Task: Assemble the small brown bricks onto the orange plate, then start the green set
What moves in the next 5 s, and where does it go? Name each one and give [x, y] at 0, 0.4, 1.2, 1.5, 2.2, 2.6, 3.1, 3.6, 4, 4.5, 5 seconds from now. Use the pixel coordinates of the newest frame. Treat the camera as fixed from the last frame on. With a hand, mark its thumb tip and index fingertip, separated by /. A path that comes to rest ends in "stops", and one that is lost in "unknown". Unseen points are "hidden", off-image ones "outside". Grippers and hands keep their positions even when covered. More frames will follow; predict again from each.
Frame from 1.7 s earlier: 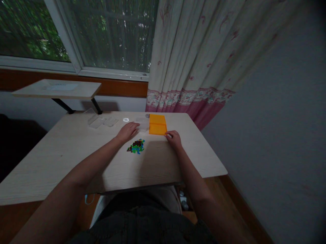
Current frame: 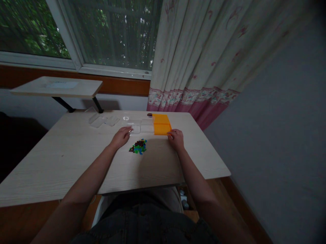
orange hinged plastic case: [162, 125] [163, 124] [165, 125] [165, 125] [165, 125] [165, 125] [165, 125] [165, 125] [165, 125] [172, 125] [173, 125]
clear hinged plastic box: [147, 127] [149, 126] [150, 126] [151, 127] [151, 127] [151, 127] [151, 127] [151, 127] [151, 127] [159, 128] [160, 127]
clear hinged plastic box: [134, 127] [136, 127] [137, 127] [137, 128] [137, 128] [137, 128] [137, 128] [137, 128] [137, 128] [145, 128] [146, 128]
clear hinged plastic box: [95, 118] [95, 118] [95, 118] [95, 118] [94, 118] [94, 121] [119, 120] [121, 125] [123, 126] [132, 127] [132, 127]
left hand: [128, 135]/[133, 130] [130, 135]/[134, 133] [131, 135]/[134, 133] [126, 132]/[129, 129] [99, 129]/[97, 124] [96, 129]/[95, 127] [112, 127]/[113, 126] [117, 133]/[117, 131] [119, 135]/[121, 133] [126, 137]/[130, 133] [115, 130]/[116, 121]

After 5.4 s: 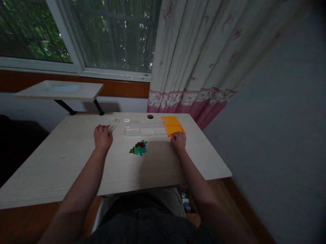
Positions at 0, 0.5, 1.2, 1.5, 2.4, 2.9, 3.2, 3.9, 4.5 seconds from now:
small clear plastic box: [113, 125] [117, 127] [120, 127] [122, 127] [123, 128] stops
left hand: [110, 134]/[111, 127] [119, 136]/[122, 134] [121, 137]/[124, 135] [122, 137]/[125, 134] [123, 138]/[126, 135] [124, 138]/[127, 136] [124, 138]/[127, 136] [124, 138]/[126, 135] [131, 154]/[134, 144]
right hand: [174, 138]/[171, 135] [174, 138]/[171, 135] [173, 138]/[170, 135] [173, 137]/[171, 135] [173, 137]/[171, 133] [174, 138]/[172, 135] [175, 138]/[173, 135] [175, 138]/[174, 133] [145, 152]/[142, 140]

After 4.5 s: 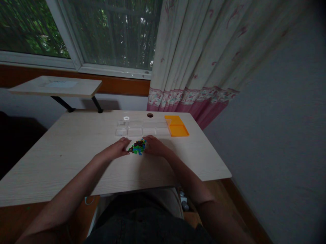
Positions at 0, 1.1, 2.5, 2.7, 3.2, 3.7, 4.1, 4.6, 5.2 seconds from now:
pile of small colored bricks: [138, 147] [143, 147] stops
left hand: [130, 153]/[133, 143] [141, 146]/[144, 143] [137, 170]/[145, 146] [140, 164]/[144, 143] [143, 152]/[143, 138] [141, 155]/[143, 139] [137, 152]/[141, 141] stops
right hand: [144, 152]/[142, 139] [148, 146]/[147, 143] [147, 153]/[144, 141] [148, 152]/[145, 141] [151, 141]/[147, 138] [151, 142]/[146, 139] [155, 141]/[151, 140] stops

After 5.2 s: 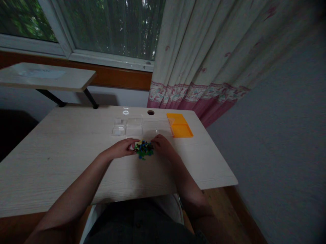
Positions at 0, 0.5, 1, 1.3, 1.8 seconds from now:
left hand: [136, 152]/[140, 142] [137, 149]/[139, 145] [136, 148]/[138, 145] [136, 153]/[136, 150] [136, 154]/[137, 150]
right hand: [155, 143]/[150, 143] [148, 148]/[147, 145] [145, 157]/[143, 151] stops

